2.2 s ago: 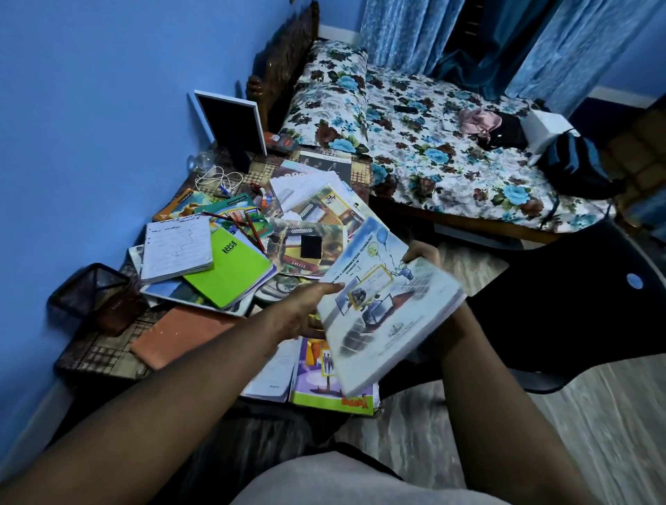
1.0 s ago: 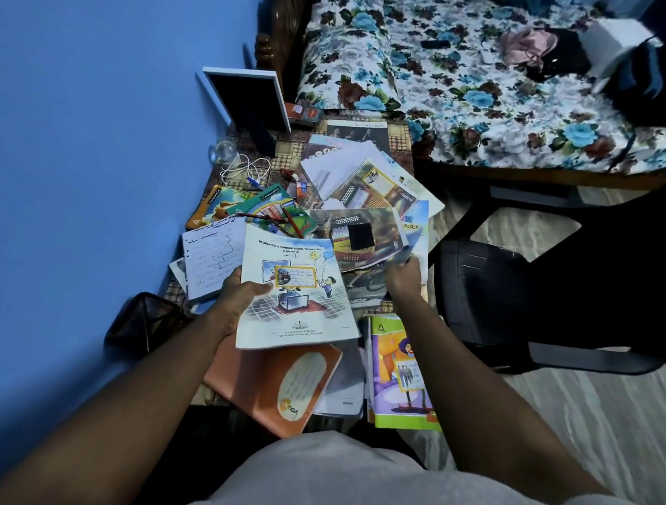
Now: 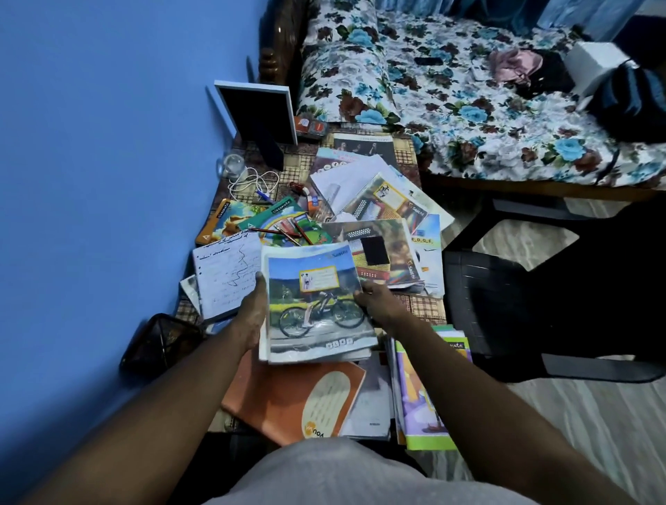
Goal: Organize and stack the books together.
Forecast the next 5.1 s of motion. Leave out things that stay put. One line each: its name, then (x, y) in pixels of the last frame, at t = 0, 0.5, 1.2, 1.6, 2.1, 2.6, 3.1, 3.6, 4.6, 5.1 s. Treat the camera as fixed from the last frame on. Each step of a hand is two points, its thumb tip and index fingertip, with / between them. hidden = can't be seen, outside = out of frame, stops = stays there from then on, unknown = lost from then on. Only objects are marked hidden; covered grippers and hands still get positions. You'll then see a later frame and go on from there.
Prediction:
white computer textbook with yellow label: (264, 307) (301, 230) (313, 245) (285, 306) (289, 317) (298, 316) (305, 356) stops
notebook with yellow bicycle cover: (317, 300) (316, 301) (338, 318) (343, 318) (353, 311) (364, 289) (307, 268) (314, 277) (287, 285) (265, 258)
accordion notebook with black patch: (375, 252) (375, 252) (375, 252) (375, 252) (375, 252) (375, 252) (373, 252) (372, 230) (363, 267) (311, 288)
left hand: (267, 274)/(268, 287) (302, 304)/(291, 297) (293, 289)/(301, 294) (296, 281)/(303, 297) (284, 283)/(273, 283) (289, 274)/(270, 263) (283, 261)/(281, 254) (291, 265)/(281, 268) (275, 263)/(280, 272) (297, 271)/(275, 269)
right hand: (355, 299)/(350, 301) (346, 298)/(356, 290) (360, 299)/(370, 267) (366, 302)/(370, 284) (373, 290)/(376, 297) (384, 278)/(394, 268) (392, 273)/(416, 262) (393, 251)/(401, 237) (367, 202)/(363, 199) (347, 243)/(345, 242)

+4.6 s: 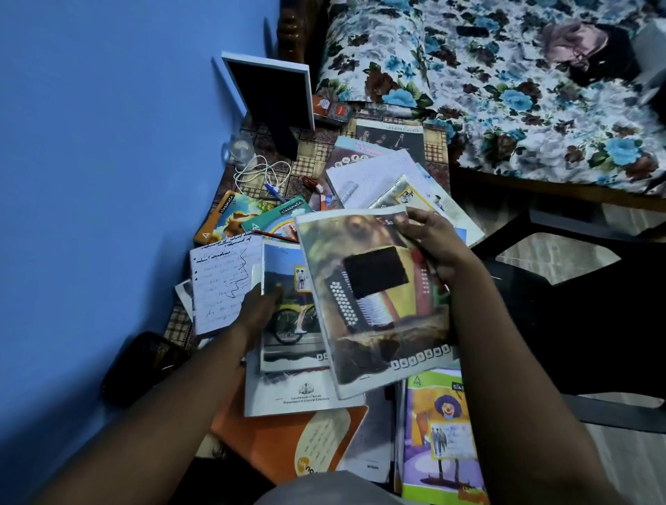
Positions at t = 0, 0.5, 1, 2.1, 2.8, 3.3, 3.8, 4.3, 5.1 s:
notebook with yellow bicycle cover: (289, 307) (267, 274) (267, 268) (270, 265) (268, 266) (273, 266) (272, 267) (271, 267) (265, 231)
accordion notebook with black patch: (377, 297) (316, 306) (317, 303) (320, 363) (319, 370) (320, 371) (319, 371) (313, 382) hidden
accordion notebook with torn white patches: (408, 196) (408, 196) (397, 227) (322, 294) (321, 300) (324, 302) (323, 299) (312, 374) hidden
accordion notebook with central name label: (381, 325) (381, 325) (381, 325) (381, 310) (387, 293) (435, 257) (430, 274) (332, 299) (345, 271)
left hand: (278, 280)/(284, 289) (302, 291)/(278, 282) (298, 286)/(269, 279) (292, 290)/(270, 286) (293, 298)/(282, 293) (296, 297)/(285, 296) (295, 297)/(275, 288) (289, 298)/(297, 303) (313, 283)/(304, 259)
right hand: (389, 222)/(385, 217) (361, 260)/(359, 256) (393, 261)/(396, 264) (374, 307)/(378, 312) (399, 296)/(395, 295) (484, 226)/(480, 222) (466, 216)/(456, 214) (370, 260)/(364, 266) (362, 287)/(370, 264)

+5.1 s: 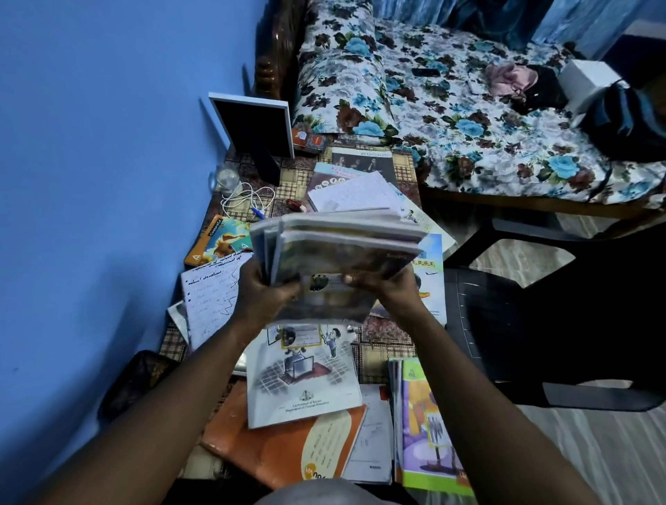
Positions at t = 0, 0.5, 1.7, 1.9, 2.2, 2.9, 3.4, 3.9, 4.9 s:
accordion notebook with central name label: (335, 273) (338, 303) (339, 391) (347, 391) (362, 377) (401, 339) hidden hidden hidden
orange notebook: (286, 443) (286, 443) (272, 451) (279, 454) (284, 475) (346, 407) (330, 431) (323, 423) (292, 502)
left hand: (306, 286)/(297, 265) (309, 322)/(298, 300) (273, 463)/(269, 478) (286, 458)/(282, 463) (269, 473)/(255, 468) (312, 432)/(291, 421) (309, 449)/(278, 441) (318, 469)/(281, 444) unknown
right hand: (351, 286)/(357, 264) (344, 323)/(351, 299) (354, 386)/(351, 370) (363, 386)/(359, 371) (377, 373)/(377, 360) (399, 348)/(379, 364) (369, 441)/(358, 405) (361, 439)/(355, 415) (314, 470)/(300, 439)

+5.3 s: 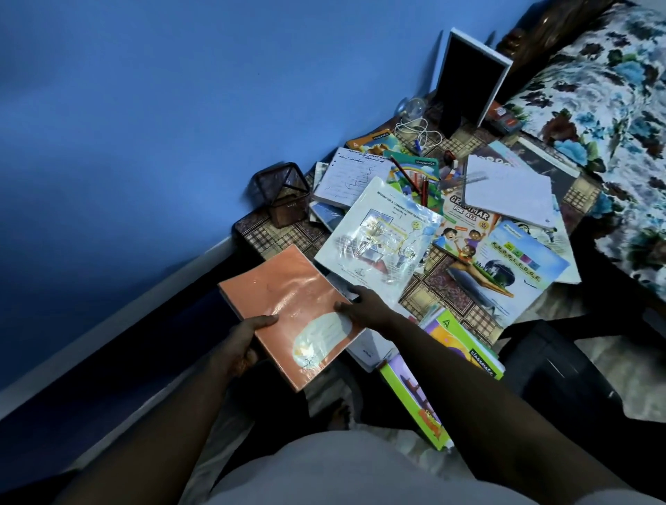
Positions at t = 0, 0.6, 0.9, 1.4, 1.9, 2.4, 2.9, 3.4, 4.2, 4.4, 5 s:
white computer textbook with yellow label: (379, 239) (379, 239) (379, 239) (379, 239) (423, 98) (480, 115) (515, 67) (543, 66) (504, 122) (489, 132) (488, 83)
orange notebook: (293, 315) (321, 298) (327, 294) (333, 298) (325, 294) stops
blue Knowledge book: (507, 271) (507, 271) (507, 271) (507, 271) (507, 271) (507, 271) (507, 271) (509, 280) (554, 230) (545, 238) (412, 231)
right hand: (334, 306)/(341, 293) (367, 301)/(388, 261) (368, 293)/(385, 263) (387, 260)/(385, 275) (417, 244)/(434, 244) (521, 226)/(528, 217) (508, 282)/(516, 300) (485, 294)/(491, 324) (608, 269)/(622, 262) (577, 287)/(588, 281) (417, 265)/(429, 266)

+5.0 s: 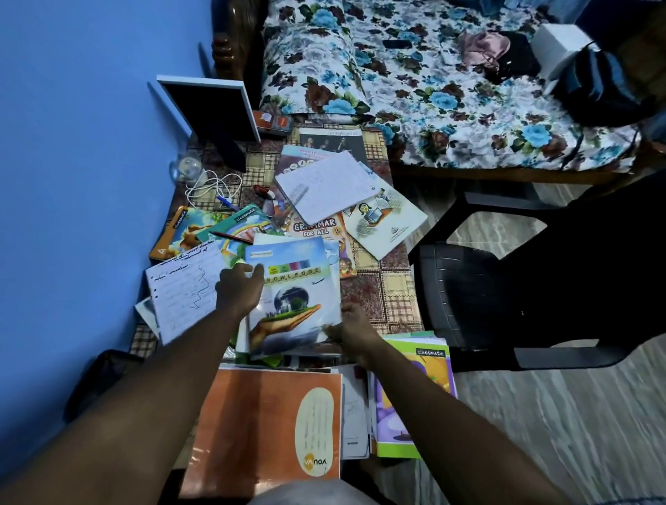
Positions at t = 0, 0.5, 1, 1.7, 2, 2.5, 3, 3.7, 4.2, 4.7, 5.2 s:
white computer textbook with yellow label: (265, 239) (337, 298) (340, 298) (341, 313) (244, 254) (344, 327) (346, 322) hidden hidden hidden hidden
blue Knowledge book: (291, 295) (291, 299) (291, 297) (290, 297) (261, 315) (296, 352) (296, 355) hidden hidden hidden hidden
Grammar For All book: (323, 234) (323, 234) (322, 226) (345, 213) (307, 285) (294, 288) (294, 288) (275, 293) (261, 266) hidden hidden
white computer textbook with girl and laptop: (380, 216) (380, 216) (380, 216) (380, 216) (380, 216) (380, 216) (378, 200) (341, 272) (302, 279) (341, 249) (348, 241)
left hand: (266, 267)/(248, 270) (265, 293)/(254, 253) (263, 293)/(246, 281) (261, 294)/(259, 290) (253, 276)/(254, 286) (273, 287)/(235, 275) (272, 288)/(242, 277) (264, 289)/(255, 285) (291, 275)/(276, 279) (302, 271)/(301, 246) (328, 253)/(313, 229)
right hand: (323, 330)/(332, 318) (346, 275)/(358, 264) (351, 253)/(351, 253) (393, 220)/(391, 213) (355, 310)/(349, 303) (367, 263)/(373, 262) (384, 234)/(386, 233) (321, 317)/(342, 312) (315, 331)/(330, 345) (348, 274)/(361, 250) (368, 265)/(375, 256)

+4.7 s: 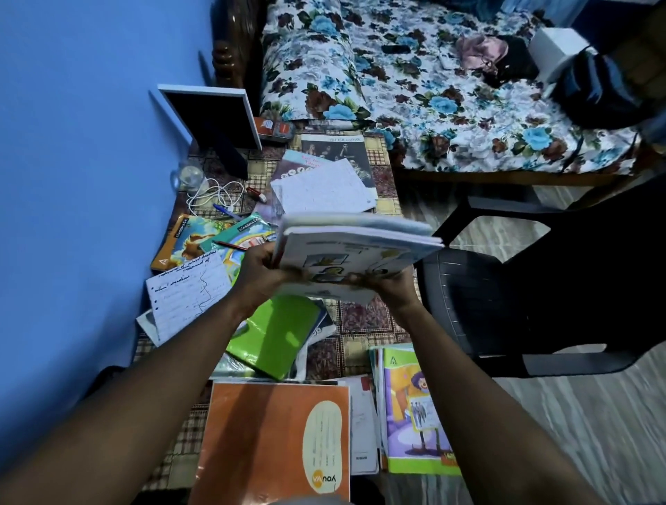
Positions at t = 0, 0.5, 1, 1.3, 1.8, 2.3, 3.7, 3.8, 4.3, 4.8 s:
white computer textbook with girl and laptop: (349, 260) (354, 250) (383, 280) stops
lime green notebook: (275, 331) (275, 331) (275, 331) (275, 331) (275, 331) (285, 325) (426, 408) stops
glossy blue-grey bicycle notebook: (237, 367) (237, 367) (237, 367) (237, 367) (237, 367) (237, 367) (237, 367) (237, 367) (266, 339) (281, 320)
left hand: (309, 283)/(307, 258) (334, 263)/(318, 238) (359, 286)/(351, 266) (345, 280)/(337, 262) (244, 338)/(223, 338) (260, 318)/(255, 335) (356, 364)/(344, 348) (319, 357)/(312, 343) (261, 341)/(261, 337) (271, 309)/(278, 312)
right hand: (354, 284)/(367, 260) (374, 274)/(381, 265) (406, 282)/(414, 270) (399, 288)/(413, 267) (297, 289)/(300, 299) (306, 307)/(312, 309) (373, 353)/(385, 365) (353, 355)/(358, 365) (295, 338)/(306, 344) (328, 296)/(328, 301)

